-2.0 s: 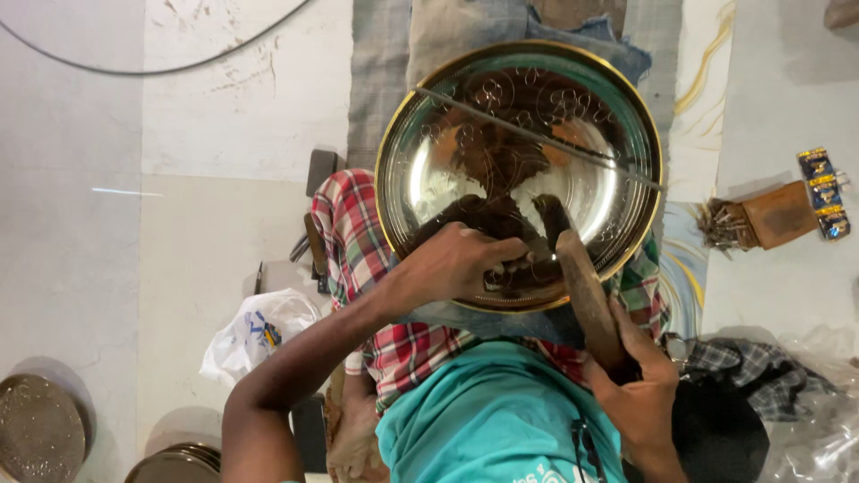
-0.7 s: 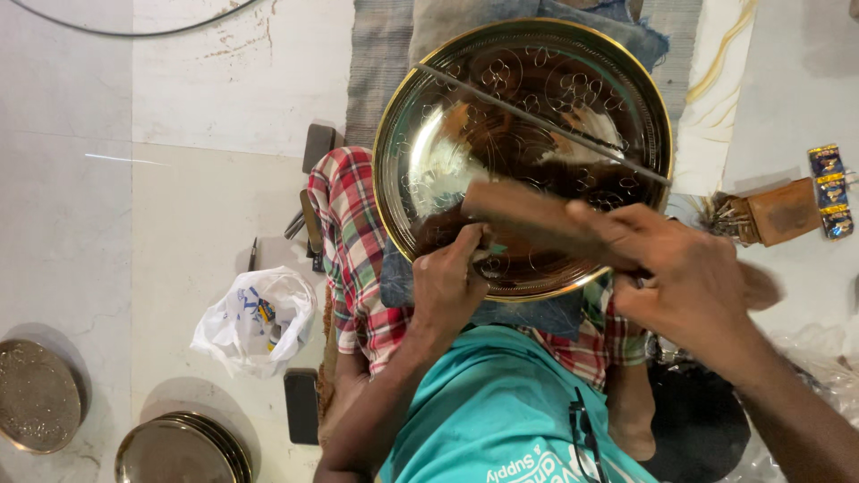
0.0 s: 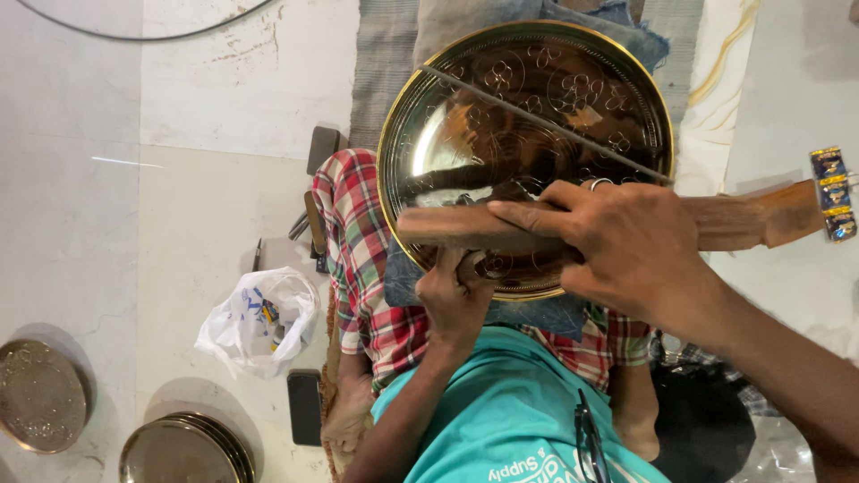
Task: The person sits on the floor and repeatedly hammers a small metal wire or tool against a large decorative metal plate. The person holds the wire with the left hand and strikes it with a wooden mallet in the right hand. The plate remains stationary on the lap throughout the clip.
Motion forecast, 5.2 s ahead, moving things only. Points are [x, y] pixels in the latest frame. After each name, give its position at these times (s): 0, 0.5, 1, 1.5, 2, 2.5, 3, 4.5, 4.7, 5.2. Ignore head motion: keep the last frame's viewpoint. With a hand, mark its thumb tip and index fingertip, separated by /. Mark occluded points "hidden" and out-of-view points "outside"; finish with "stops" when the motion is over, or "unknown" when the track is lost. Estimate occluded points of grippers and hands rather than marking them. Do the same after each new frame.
long wooden mallet stick: [577, 225] [552, 213] [523, 209] [593, 268] [628, 336] [602, 356] [596, 312] [610, 248] [604, 266] [613, 317]
small metal engraving chisel: [470, 262] [475, 261] [479, 248] [528, 230] [541, 253] [540, 265] [527, 239] [495, 244] [499, 247] [521, 254]
left hand: [481, 257]/[471, 240] [482, 254]/[472, 241] [483, 262]/[477, 231] [493, 262]/[528, 218] [504, 254]/[544, 246] [512, 254]/[534, 256] [488, 248]/[528, 236] [484, 264]/[495, 227] [486, 263]/[507, 232] [517, 273]/[535, 244]
right hand: [569, 255]/[492, 197] [540, 243]/[470, 194] [550, 249]/[482, 190] [567, 309]/[598, 248] [593, 342]/[630, 310] [578, 364]/[620, 332] [593, 335]/[625, 287] [607, 276]/[592, 208] [606, 296]/[607, 228] [613, 338]/[639, 289]

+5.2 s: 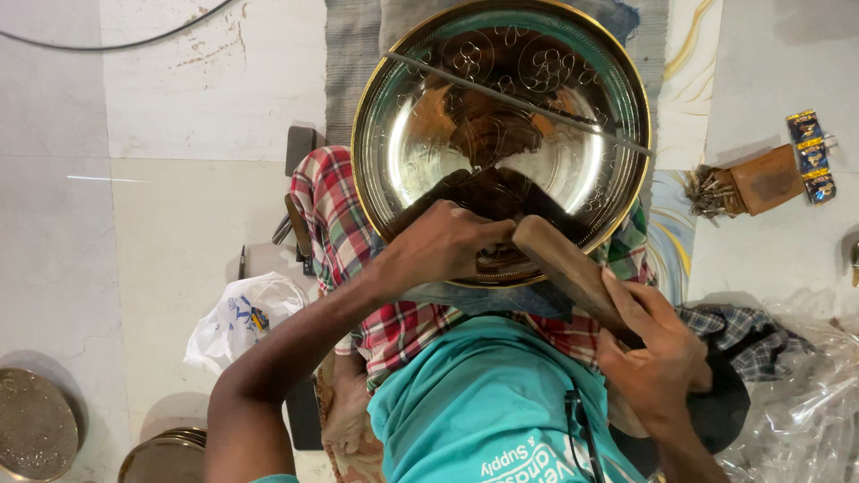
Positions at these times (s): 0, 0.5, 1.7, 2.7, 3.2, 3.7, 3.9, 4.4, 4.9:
long wooden mallet stick: [604, 298] [694, 221] [580, 212] [568, 182] [630, 283] [626, 302] [629, 285] [617, 260] [613, 291]
small metal engraving chisel: [507, 241] [370, 193] [483, 245] [492, 249] [517, 252] [530, 252] [528, 245] [506, 249] [526, 244]
left hand: [505, 261]/[521, 230] [385, 190]/[370, 179] [489, 271]/[480, 236] [488, 267]/[499, 243] [501, 275]/[528, 242] [492, 264]/[538, 247] [496, 267]/[537, 236] [481, 278]/[504, 245] [486, 264]/[532, 239]
right hand: [606, 319]/[628, 268] [628, 228]/[648, 218] [603, 248]/[544, 183] [602, 225]/[546, 141] [654, 321]/[634, 256] [631, 336]/[639, 279] [638, 323]/[637, 259] [635, 294]/[607, 221] [607, 327]/[623, 263]

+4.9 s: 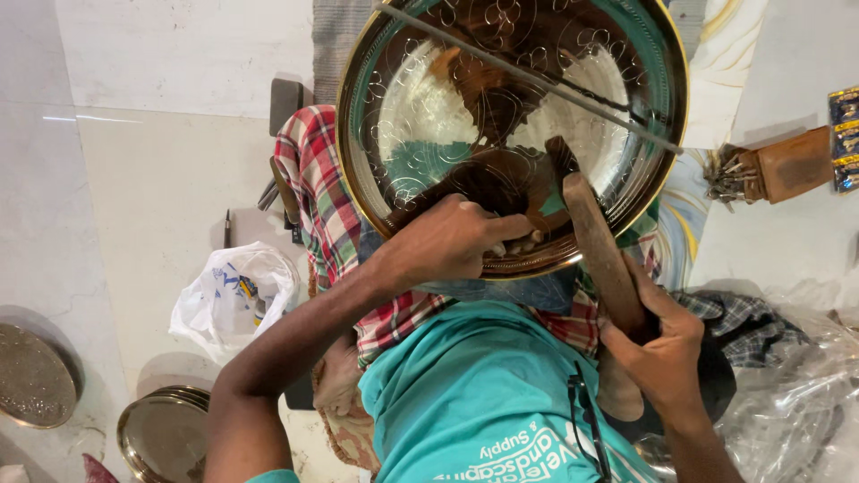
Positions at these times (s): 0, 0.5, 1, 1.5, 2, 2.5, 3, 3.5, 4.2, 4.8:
long wooden mallet stick: [615, 284] [620, 316] [615, 258] [576, 194] [549, 206] [530, 202] [528, 202] [567, 201] [599, 204] [611, 275]
small metal engraving chisel: [528, 235] [537, 248] [498, 238] [476, 237] [466, 253] [474, 248] [476, 244] [474, 255] [508, 225] [525, 222]
left hand: [484, 253]/[535, 230] [499, 256]/[538, 245] [476, 257]/[508, 229] [469, 260]/[474, 226] [474, 257]/[465, 231] [481, 262]/[478, 237] [476, 243]/[479, 227] [478, 242]/[479, 224] [490, 266]/[507, 225] [491, 247]/[527, 218]
right hand: [605, 320]/[629, 257] [605, 330]/[638, 285] [633, 295]/[619, 229] [603, 241]/[553, 149] [564, 243]/[471, 188] [552, 226]/[471, 172] [561, 233]/[482, 169] [554, 242]/[488, 197] [608, 248]/[601, 154] [603, 309]/[620, 244]

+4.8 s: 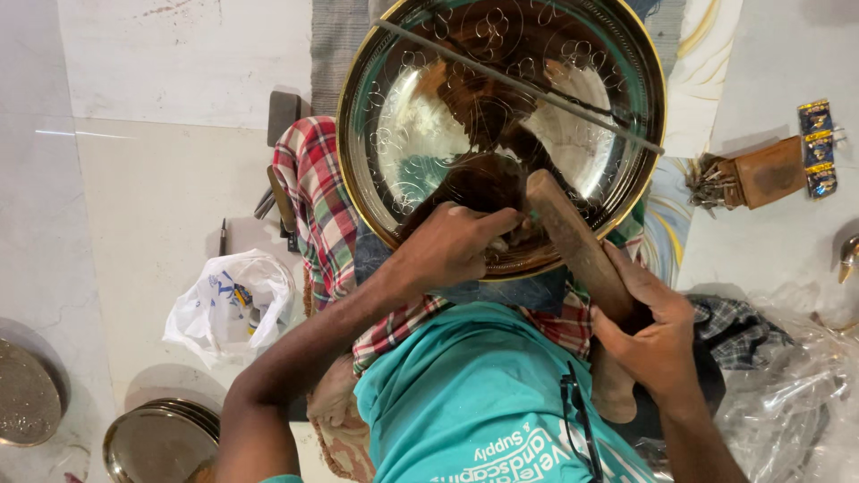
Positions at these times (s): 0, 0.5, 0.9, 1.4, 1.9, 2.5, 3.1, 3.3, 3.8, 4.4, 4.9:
long wooden mallet stick: [601, 275] [589, 298] [609, 258] [572, 215] [557, 218] [445, 163] [443, 154] [440, 156] [448, 157] stops
small metal engraving chisel: [517, 224] [515, 242] [523, 228] [495, 224] [473, 251] hidden hidden hidden hidden hidden hidden
left hand: [484, 249]/[519, 221] [491, 242]/[530, 239] [477, 250]/[521, 222] [470, 252]/[495, 219] [476, 250]/[478, 224] [497, 220]/[469, 200] [501, 215]/[465, 188] [498, 217]/[460, 190] [501, 216]/[469, 196] [496, 213]/[467, 194] [496, 219]/[460, 187]
right hand: [594, 309]/[609, 244] [581, 322]/[606, 284] [613, 299]/[631, 237] [591, 254]/[573, 169] [570, 258]/[496, 183] [559, 306]/[548, 273] [641, 443]/[655, 434] [643, 444]/[660, 433] [633, 453]/[659, 440] [659, 421]/[692, 403] [790, 409]/[832, 383]

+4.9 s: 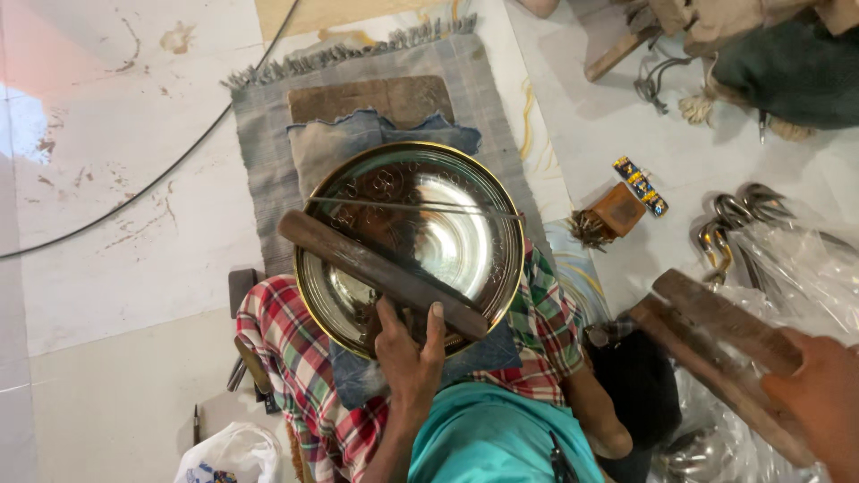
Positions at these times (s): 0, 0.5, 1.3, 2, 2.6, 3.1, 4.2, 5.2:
long wooden mallet stick: [384, 274] [387, 272] [562, 206] [561, 209] [501, 252] [454, 258] [463, 264] [524, 317]
large engraved brass plate: [409, 252] [409, 252] [410, 245] [412, 233] stops
small metal engraving chisel: hidden hidden [384, 331] [282, 292] [406, 297] [393, 295] [414, 300] [408, 273]
wooden two-bar clamp: [732, 360] [722, 207] hidden hidden hidden hidden hidden hidden
left hand: [438, 303]/[402, 290] [445, 300]/[402, 288] [389, 335]/[387, 298] [281, 294]/[280, 269] [407, 295]/[403, 278] [406, 304]/[391, 279] [419, 318]/[413, 278] [397, 304]/[407, 265]
right hand: [747, 382]/[759, 346] [706, 162]/[723, 135] [507, 303]/[510, 261] [514, 267]/[525, 247] [510, 307]/[508, 277] [478, 296]/[461, 240] [507, 282]/[453, 250] [526, 352]/[538, 303]

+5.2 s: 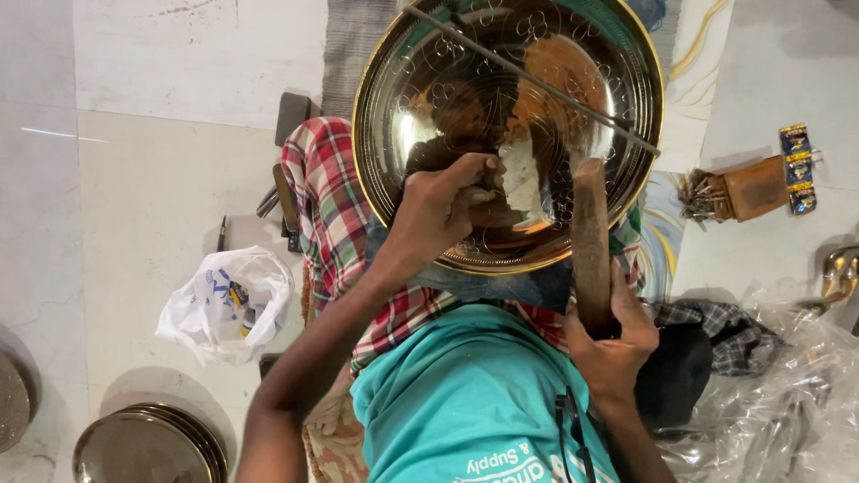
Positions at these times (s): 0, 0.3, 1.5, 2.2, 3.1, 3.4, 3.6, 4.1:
long wooden mallet stick: [592, 268] [582, 235] [534, 187] [583, 242] [575, 191] [539, 180] [574, 192] [565, 188]
small metal engraving chisel: [490, 172] [493, 187] [471, 223] [511, 193] [466, 215] [462, 217] [464, 220] [485, 193]
left hand: [462, 202]/[495, 162] [470, 218]/[494, 172] [468, 233]/[468, 191] [469, 210]/[503, 186] [463, 231]/[453, 177] [455, 227]/[452, 180] [457, 226]/[456, 186] [469, 221]/[487, 175]
right hand: [575, 304]/[617, 260] [578, 280]/[606, 225] [564, 225]/[503, 155] [580, 288]/[603, 231] [605, 234]/[528, 160] [577, 229]/[506, 147] [606, 235]/[529, 168] [585, 242]/[587, 163]

